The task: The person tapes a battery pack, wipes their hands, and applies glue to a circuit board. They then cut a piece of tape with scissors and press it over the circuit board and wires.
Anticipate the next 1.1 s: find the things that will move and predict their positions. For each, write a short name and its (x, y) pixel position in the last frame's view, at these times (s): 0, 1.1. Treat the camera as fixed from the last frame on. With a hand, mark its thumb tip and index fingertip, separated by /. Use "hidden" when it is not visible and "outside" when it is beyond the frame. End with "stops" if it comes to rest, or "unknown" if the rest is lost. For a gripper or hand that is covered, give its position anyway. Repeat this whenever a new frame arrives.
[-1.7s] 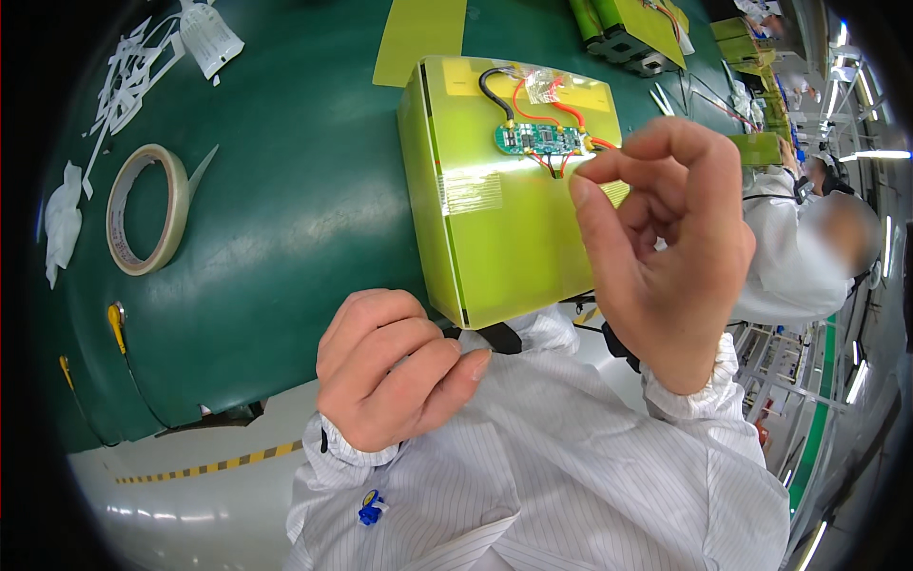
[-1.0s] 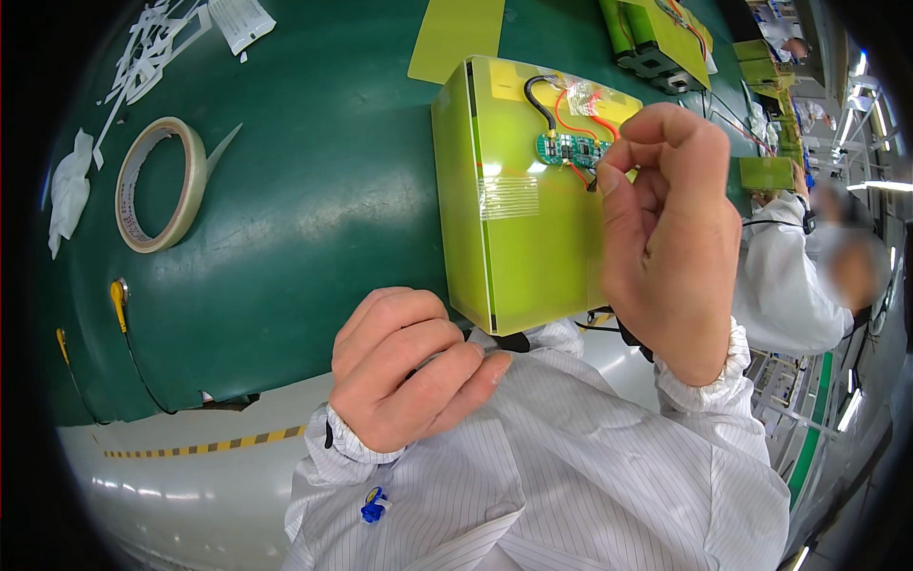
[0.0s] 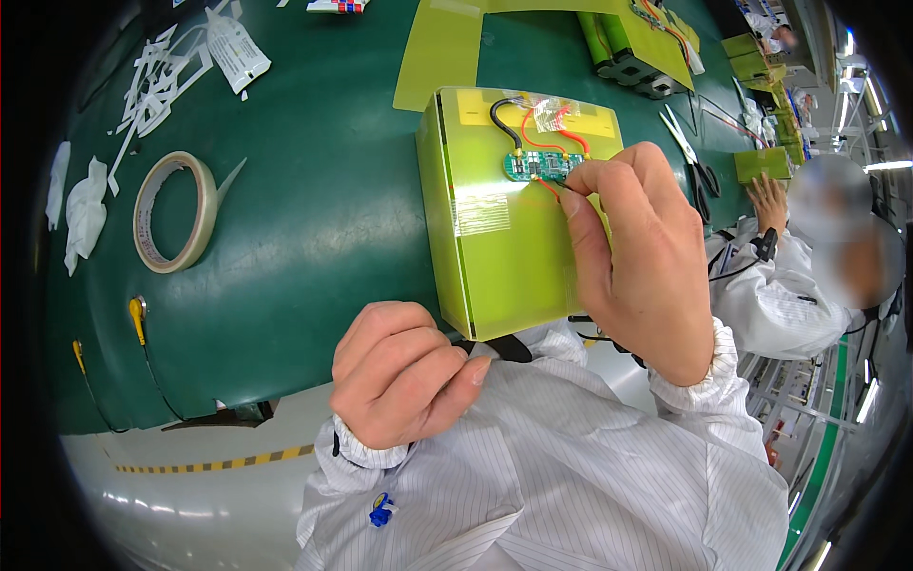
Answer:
left hand: (483, 351)/(456, 349) (432, 372)/(409, 365)
right hand: (576, 203)/(584, 190) (593, 371)/(585, 360)

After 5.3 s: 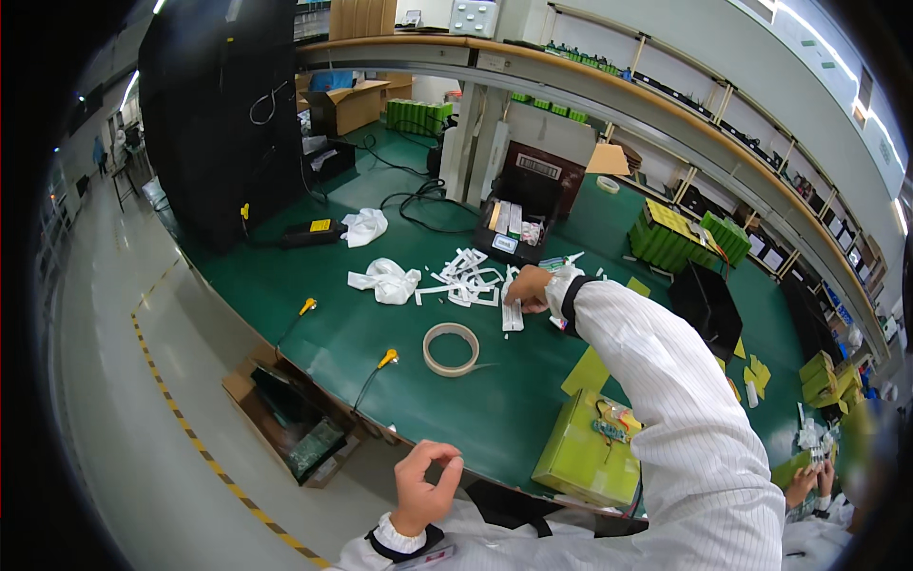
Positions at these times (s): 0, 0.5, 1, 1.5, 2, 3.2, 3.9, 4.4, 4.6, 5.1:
white Kafuter glue tube with long nozzle: (511, 307) (495, 310) (493, 321) (619, 242) (709, 436) (659, 432) (662, 417) (659, 427) (652, 427) (643, 424)
left hand: (457, 459)/(454, 454) (479, 438)/(477, 430) (491, 443)/(493, 440) (483, 438)/(485, 434) (533, 436)/(541, 427) (506, 443)/(509, 432) (506, 443)/(511, 433) (516, 440)/(521, 430) stops
right hand: (504, 305)/(516, 303) (563, 284)/(555, 273) (519, 319)/(504, 310) (608, 276)/(607, 258) (705, 416)/(692, 419) (656, 425)/(662, 441) (680, 408)/(672, 390) (717, 408)/(701, 427) (704, 405)/(695, 428) (676, 406)/(692, 431)

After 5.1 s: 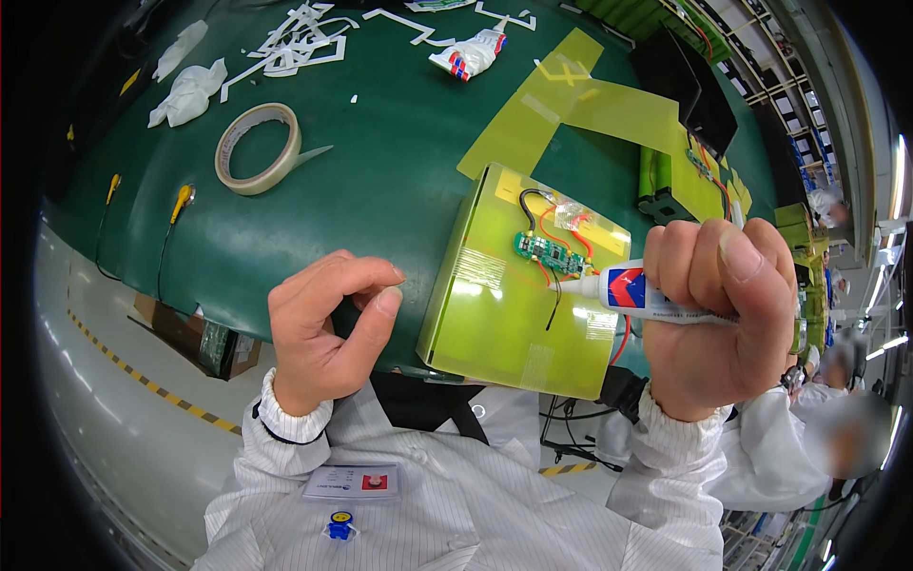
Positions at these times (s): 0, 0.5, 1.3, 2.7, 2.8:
right hand: (733, 250)/(741, 308) (682, 238)/(726, 294) (667, 240)/(731, 299) (687, 251)/(748, 307) (688, 250)/(748, 307)

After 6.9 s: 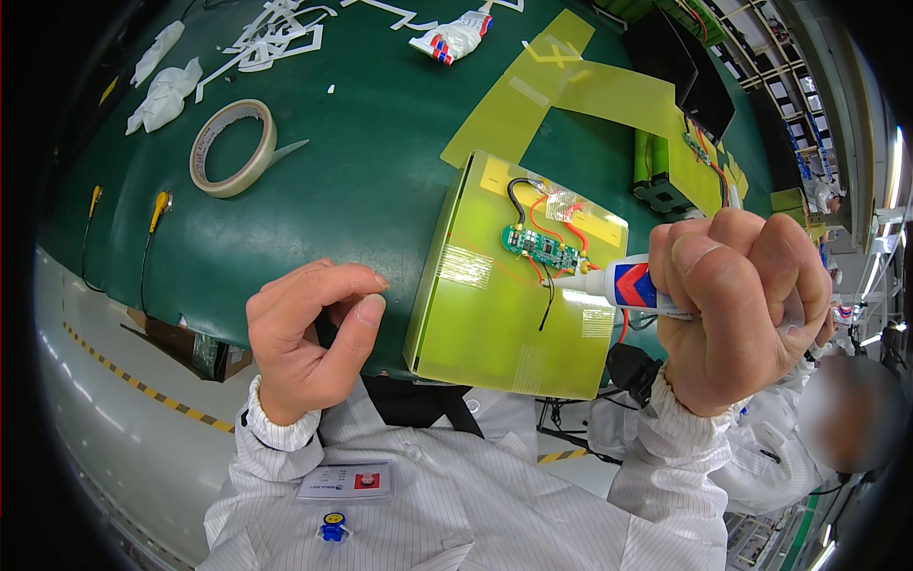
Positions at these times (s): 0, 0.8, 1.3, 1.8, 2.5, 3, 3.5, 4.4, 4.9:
white Kafuter glue tube with long nozzle: hidden (650, 286) (649, 285) (650, 285) (652, 285) (660, 282) (664, 279) (726, 287) (761, 288)

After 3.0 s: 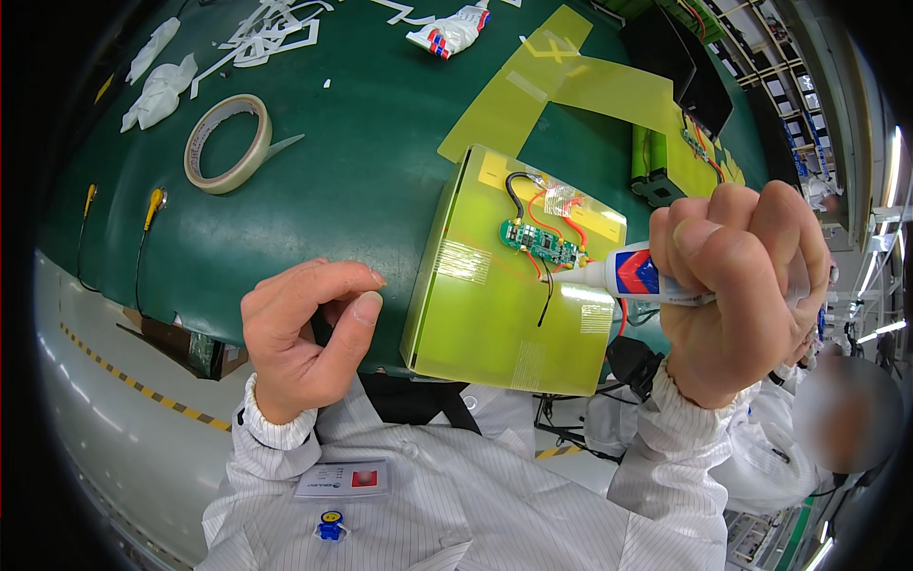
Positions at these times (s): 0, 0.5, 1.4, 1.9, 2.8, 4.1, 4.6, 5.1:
white Kafuter glue tube with long nozzle: (660, 277) (665, 274) (726, 282) (760, 286) (555, 442) (342, 113) (353, 111) (353, 111)
right hand: (699, 235)/(758, 282) (715, 212)/(760, 259) (848, 258)/(825, 304) (814, 276)/(806, 282) (659, 555)/(704, 465) (578, 336)/(596, 332) (621, 307)/(629, 302) (572, 297)/(576, 302)

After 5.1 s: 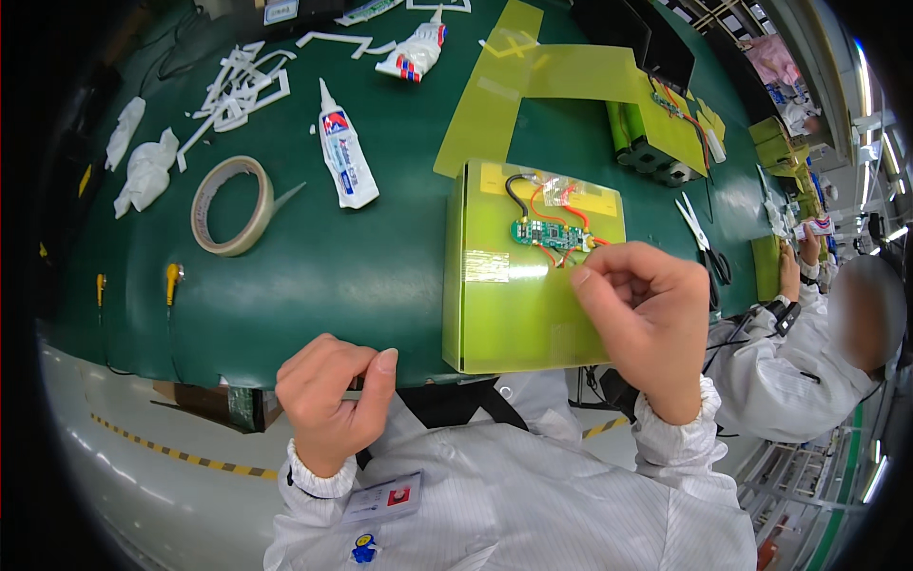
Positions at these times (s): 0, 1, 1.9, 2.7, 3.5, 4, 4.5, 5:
roll of translucent tape: (233, 206) (233, 206) (261, 456) (338, 442) (343, 454) (344, 451) (347, 445) (341, 432)
black-handled scissors: (703, 246) (703, 246) (703, 246) (703, 246) (703, 246) (681, 241) (692, 263) (714, 290)
left hand: (384, 352)/(374, 364) (418, 375)/(413, 358) (271, 459)/(275, 444) (334, 436)/(347, 430) (324, 418)/(342, 404) (319, 415)/(340, 411) (325, 411)/(340, 395) (326, 405)/(336, 404)
right hand: (584, 277)/(588, 280) (621, 312)/(627, 309) (448, 443)/(433, 436) (413, 410)/(410, 406) (652, 366)/(647, 357) (700, 303)/(707, 285) (681, 292)/(705, 275) (703, 324)/(721, 308)

